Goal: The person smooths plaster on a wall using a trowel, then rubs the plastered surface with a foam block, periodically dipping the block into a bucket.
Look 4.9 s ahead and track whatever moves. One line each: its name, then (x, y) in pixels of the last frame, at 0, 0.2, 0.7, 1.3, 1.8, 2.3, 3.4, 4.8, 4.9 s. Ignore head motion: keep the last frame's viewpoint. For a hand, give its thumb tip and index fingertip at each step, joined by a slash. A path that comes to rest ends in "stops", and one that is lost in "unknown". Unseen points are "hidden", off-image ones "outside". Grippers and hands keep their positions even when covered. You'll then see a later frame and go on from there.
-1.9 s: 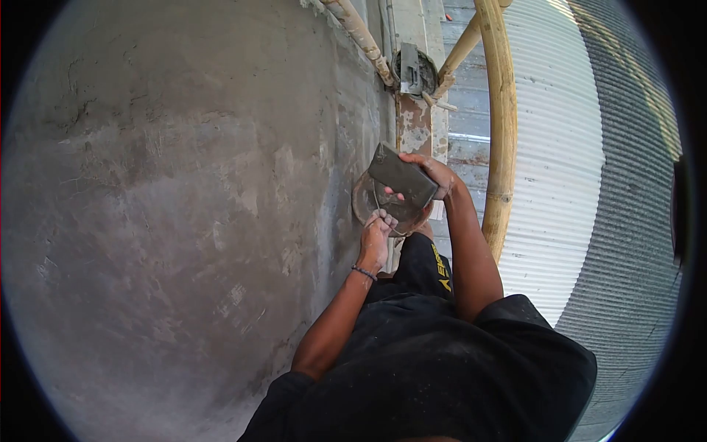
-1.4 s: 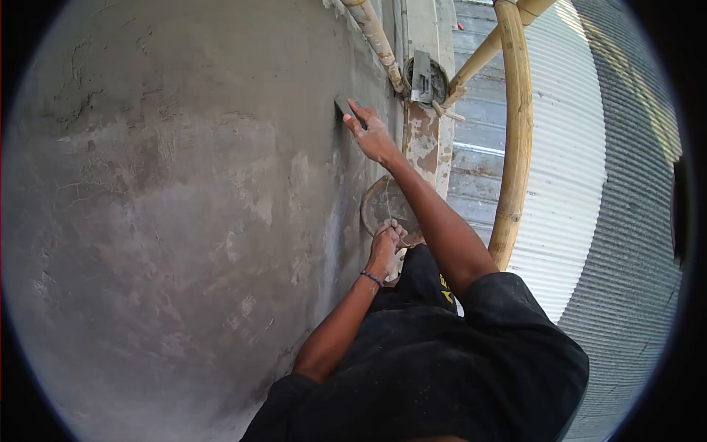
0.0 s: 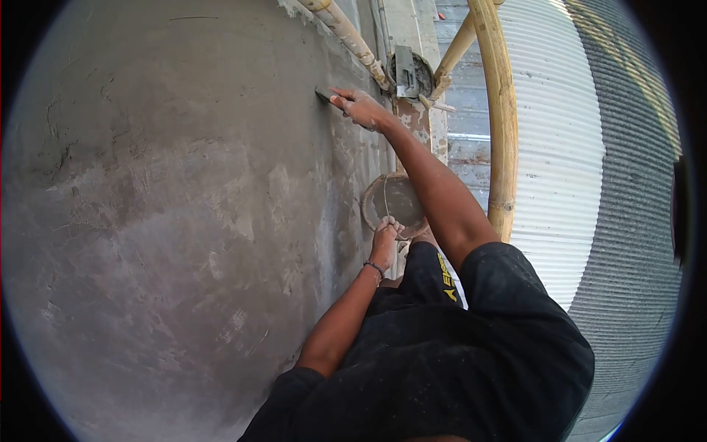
grey foam block: (335, 103) (336, 162) (337, 104) (342, 114) (352, 138) (345, 186) (343, 87) (326, 137) (323, 156)
left hand: (396, 225)/(393, 221) (398, 225)/(396, 221) (396, 222)/(392, 221) (402, 219)/(406, 215) (403, 224)/(400, 219) (396, 226)/(394, 221) (398, 223)/(395, 218) (396, 236)/(393, 230) (395, 238)/(392, 234)
right hand: (334, 99)/(334, 92) (336, 162)/(332, 147) (339, 107)/(338, 97) (337, 121)/(339, 104) (352, 142)/(351, 126) (351, 180)/(343, 165) (342, 85)/(332, 79) (329, 142)/(328, 125) (324, 163)/(326, 140)

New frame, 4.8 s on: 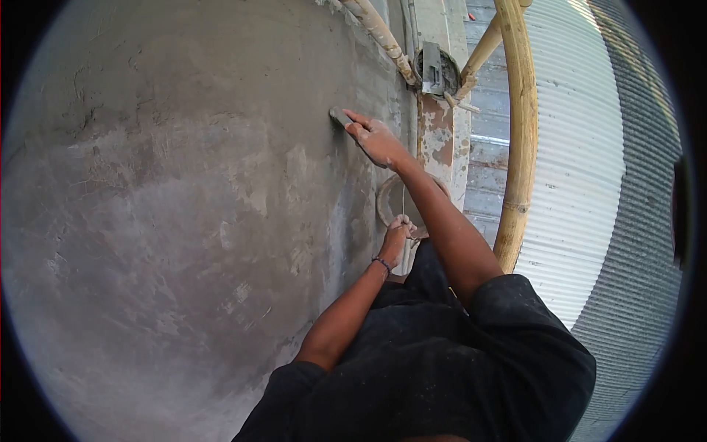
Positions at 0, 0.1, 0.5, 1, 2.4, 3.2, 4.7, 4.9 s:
grey foam block: (347, 123) (343, 141) (363, 155) (361, 206) (353, 144) (348, 218) (349, 108) (342, 167)
right hand: (350, 128)/(350, 111) (343, 148)/(347, 126) (362, 162)/(360, 142) (362, 200)/(361, 176) (351, 158)/(347, 137) (345, 224)/(347, 197) (345, 112)/(344, 90) (343, 172)/(341, 146)

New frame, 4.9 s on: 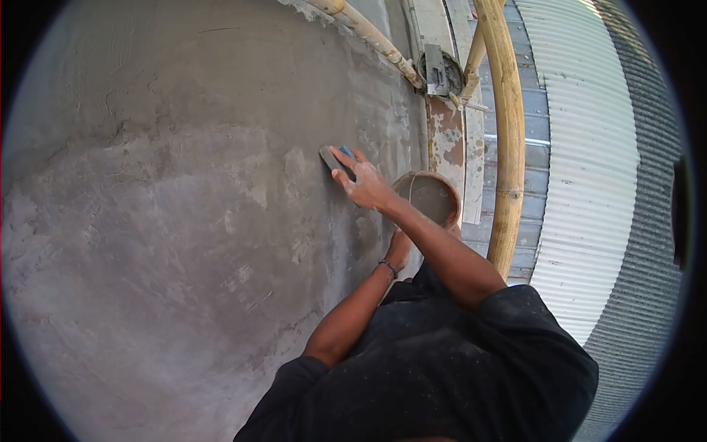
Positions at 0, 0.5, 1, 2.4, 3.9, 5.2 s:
brown bucket with wire handle: (424, 203) (422, 206) (418, 199) (400, 206) (386, 220) (401, 215)
grey foam block: (337, 166) (368, 119) (360, 184) (428, 203) (414, 211) (326, 201)
left hand: (415, 223)/(415, 222) (417, 225)/(415, 224) (415, 225)/(413, 224) (398, 223)/(400, 222) (390, 222)/(390, 216) (391, 216)/(401, 210)
right hand: (337, 170)/(336, 146) (361, 114)/(359, 103) (363, 185)/(356, 171) (419, 189)/(428, 181) (407, 195)/(398, 177) (309, 199)/(320, 166)

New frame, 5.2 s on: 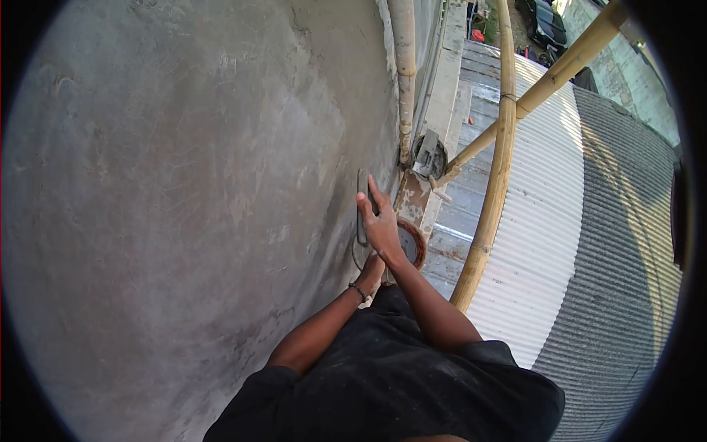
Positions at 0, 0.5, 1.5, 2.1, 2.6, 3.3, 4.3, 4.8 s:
brown bucket with wire handle: (391, 248) (395, 246) (396, 250) (397, 250) (399, 247) (395, 237) (421, 227) (397, 234)
grey foam block: (363, 206) (368, 212) (354, 239) (358, 235) (383, 202) (380, 155) (404, 229) (425, 215)
left hand: (384, 245)/(391, 244) (388, 254)/(394, 252) (389, 255)/(393, 258) (389, 263)/(393, 263) (390, 259)/(393, 258) (393, 257)/(394, 255) (408, 236)/(409, 233) (410, 218)/(414, 220)
right hand: (356, 197)/(367, 178) (364, 203)/(373, 189) (355, 222)/(358, 211) (354, 225)/(356, 211) (384, 190)/(383, 180) (379, 150)/(383, 138) (400, 233)/(405, 222) (419, 220)/(429, 199)

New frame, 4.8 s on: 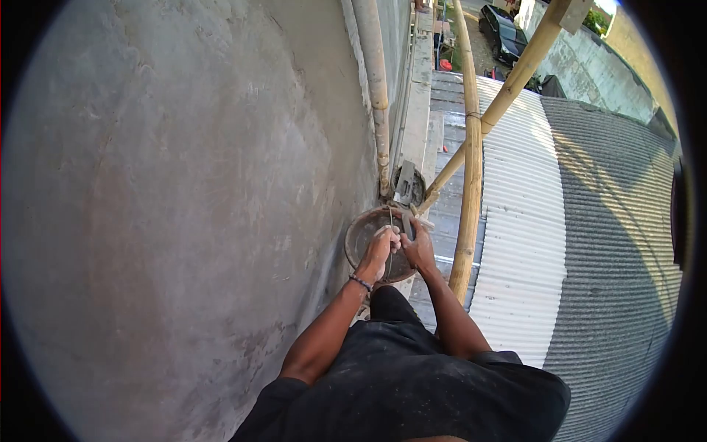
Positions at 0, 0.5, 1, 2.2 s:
brown bucket with wire handle: (383, 244) (397, 216) (405, 207) (398, 201)
grey foam block: (408, 228) (405, 163) (418, 164) (396, 225)
left hand: (394, 229)/(398, 231) (402, 223)/(405, 221) (399, 216)/(402, 216) (399, 214)/(400, 210)
right hand: (402, 233)/(410, 214) (410, 153)/(411, 151) (417, 178)/(425, 161) (386, 214)/(386, 220)

